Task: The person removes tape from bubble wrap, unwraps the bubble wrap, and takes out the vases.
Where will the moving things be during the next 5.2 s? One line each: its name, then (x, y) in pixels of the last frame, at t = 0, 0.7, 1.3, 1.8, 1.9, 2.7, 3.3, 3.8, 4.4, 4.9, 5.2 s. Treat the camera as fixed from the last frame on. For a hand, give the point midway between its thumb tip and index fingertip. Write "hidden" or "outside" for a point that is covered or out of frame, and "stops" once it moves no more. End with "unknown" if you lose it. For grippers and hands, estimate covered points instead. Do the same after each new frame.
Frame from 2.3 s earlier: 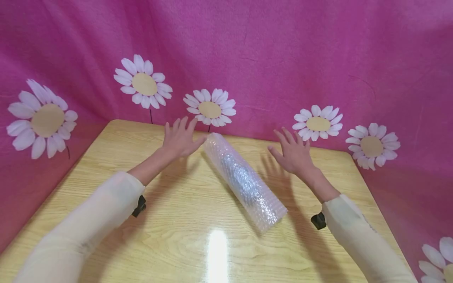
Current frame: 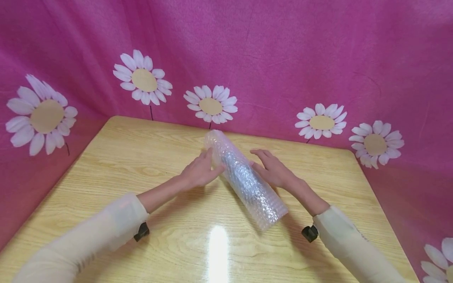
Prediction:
bubble-wrapped blue vase: (243, 178) (243, 179) (243, 179) (244, 179) (244, 180) (241, 183) (237, 187) stops
left hand: (221, 155) (232, 160) (237, 161) (239, 161) (239, 161) (239, 161) (239, 163) (239, 165) (237, 165) (238, 167) (240, 174)
right hand: (252, 156) (248, 159) (246, 159) (247, 160) (247, 161) (246, 162) (246, 166) (244, 168) stops

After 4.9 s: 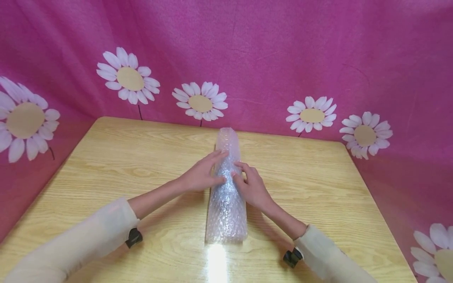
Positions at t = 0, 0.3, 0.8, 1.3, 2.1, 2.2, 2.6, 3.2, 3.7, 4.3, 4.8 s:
left hand: (230, 164) (232, 170) (230, 180) (232, 181) (229, 182) stops
right hand: (236, 166) (236, 167) (236, 167) (236, 166) (236, 169) (234, 173) (230, 182) (234, 187) (236, 191) stops

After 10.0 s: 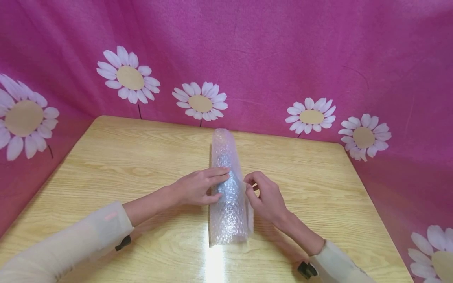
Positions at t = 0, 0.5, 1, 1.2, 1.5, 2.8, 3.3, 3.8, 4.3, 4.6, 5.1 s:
right hand: (249, 182) (244, 177) (235, 172) (235, 165) (236, 162) (233, 152) stops

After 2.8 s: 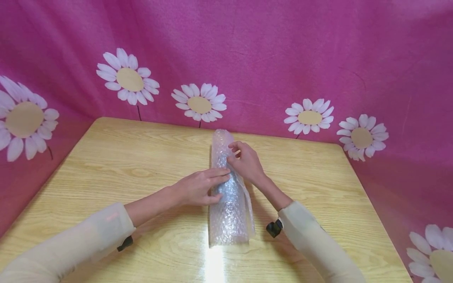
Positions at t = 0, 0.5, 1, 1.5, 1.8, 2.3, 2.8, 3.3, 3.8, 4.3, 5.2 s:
right hand: (232, 152) (232, 151) (231, 149) (232, 152) (233, 152) (232, 149) (231, 150) (230, 150) (232, 147) (237, 147) (249, 153)

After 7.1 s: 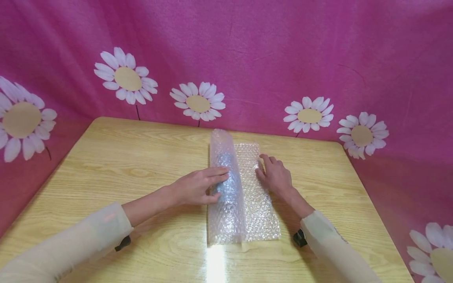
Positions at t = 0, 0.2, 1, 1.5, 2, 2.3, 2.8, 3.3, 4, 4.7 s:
bubble-wrapped blue vase: (231, 187) (231, 187) (231, 187) (230, 187) (229, 187) (229, 188) (228, 187) (225, 187) (220, 187) (219, 187)
left hand: (228, 184) (227, 184) (228, 184) (227, 184) (226, 184) (228, 182) (229, 180) (224, 180) (215, 182) (215, 181)
right hand: (260, 161) (261, 160) (251, 161) (234, 171) (232, 173) (234, 172) (234, 173) (227, 173) (218, 172) (222, 174)

